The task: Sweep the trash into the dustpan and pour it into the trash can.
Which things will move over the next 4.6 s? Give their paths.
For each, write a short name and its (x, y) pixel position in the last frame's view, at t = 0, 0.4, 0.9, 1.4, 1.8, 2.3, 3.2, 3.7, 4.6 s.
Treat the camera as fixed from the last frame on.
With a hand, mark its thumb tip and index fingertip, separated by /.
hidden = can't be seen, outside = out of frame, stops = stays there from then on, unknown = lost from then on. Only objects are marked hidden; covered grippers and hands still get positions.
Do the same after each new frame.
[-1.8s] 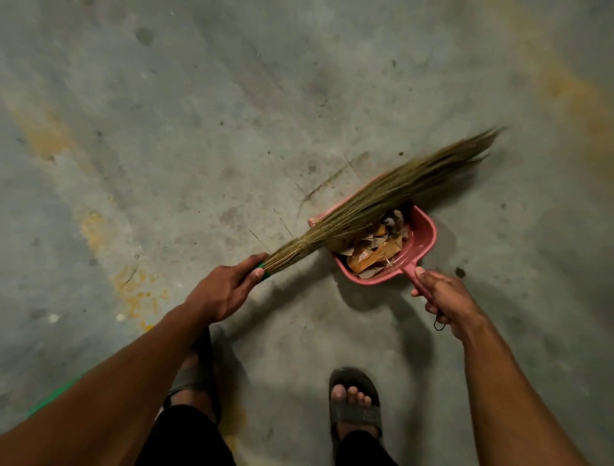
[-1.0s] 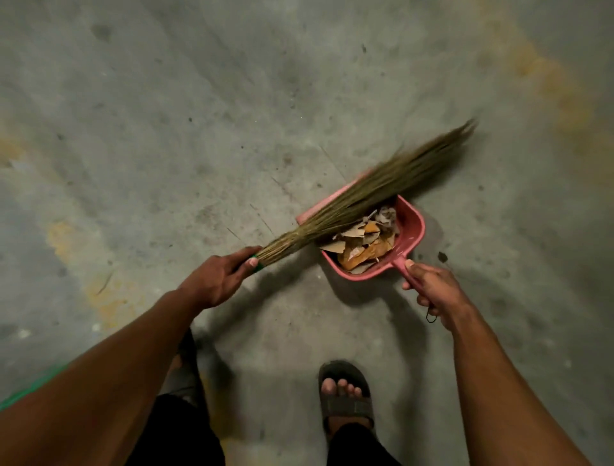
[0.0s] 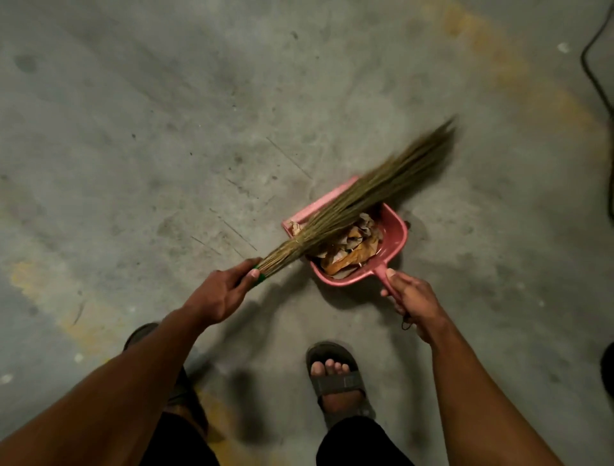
grass broom with green handle: (297, 247) (354, 216) (542, 223) outside outside outside outside outside outside
pink plastic dustpan: (353, 238) (428, 228) outside outside outside outside outside outside outside
pile of cardboard and paper scraps: (345, 246) (400, 228) (596, 297) outside outside outside outside stops
left hand: (257, 269)/(263, 258) (307, 244)/(312, 227) (504, 245)/(490, 228) outside outside outside outside outside outside
right hand: (392, 272)/(384, 271) (446, 294)/(438, 285) outside outside outside outside outside outside outside

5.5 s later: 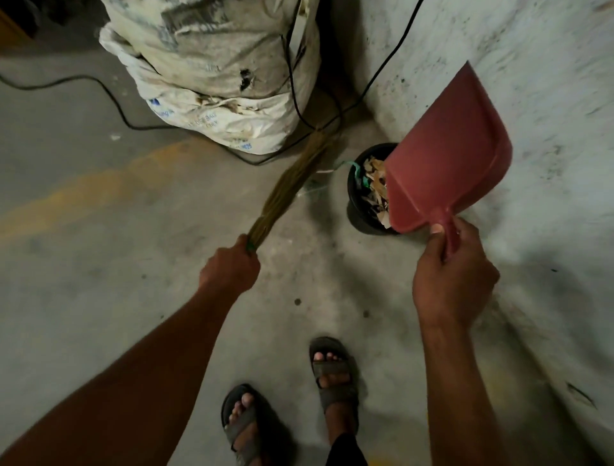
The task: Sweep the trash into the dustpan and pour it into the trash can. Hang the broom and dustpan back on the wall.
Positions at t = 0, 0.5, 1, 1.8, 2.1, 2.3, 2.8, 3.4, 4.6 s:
grass broom with green handle: (264, 226) (236, 303) (257, 272) (263, 310) (251, 298) (260, 291) (296, 278) (300, 278) (375, 386)
pink plastic dustpan: (449, 159) (344, 287) (347, 300) (340, 285) (333, 285) (351, 280) (427, 220) (480, 226) (471, 412)
clear plastic lid with teal strip: (313, 185) (314, 225) (315, 257) (335, 268) (331, 265) (349, 258) (420, 199) (425, 203) (425, 203)
left hand: (251, 247)/(244, 233) (213, 328)/(214, 303) (247, 292)/(239, 279) (247, 331)/(247, 316) (242, 322)/(234, 308) (253, 314)/(243, 302) (292, 302)/(276, 294) (297, 298)/(283, 292) (392, 406)/(374, 371)
right hand: (445, 226)/(451, 213) (360, 347)/(361, 340) (365, 321)/(363, 329) (367, 312)/(364, 318) (370, 326)/(364, 333) (394, 327)/(387, 331) (488, 253)/(477, 268) (526, 217)/(536, 233) (485, 438)/(480, 437)

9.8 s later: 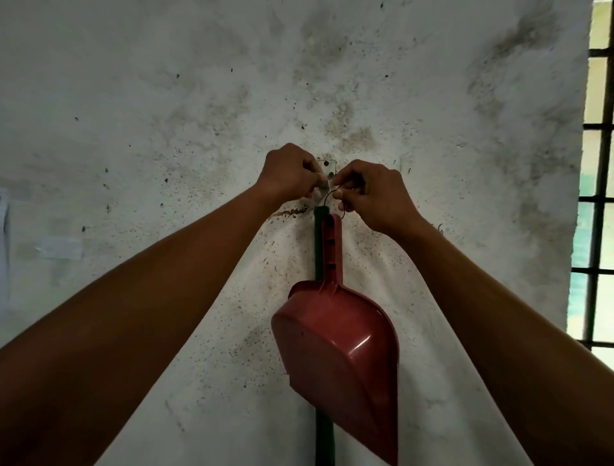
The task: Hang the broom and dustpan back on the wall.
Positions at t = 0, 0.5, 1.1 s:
grass broom with green handle: (324, 428) (306, 428) (309, 419)
pink plastic dustpan: (339, 356) (334, 360) (325, 343)
left hand: (322, 180)/(319, 180) (307, 173)/(312, 176) (315, 181)/(318, 181)
right hand: (340, 194)/(339, 185) (334, 191)/(334, 179) (342, 181)/(336, 171)

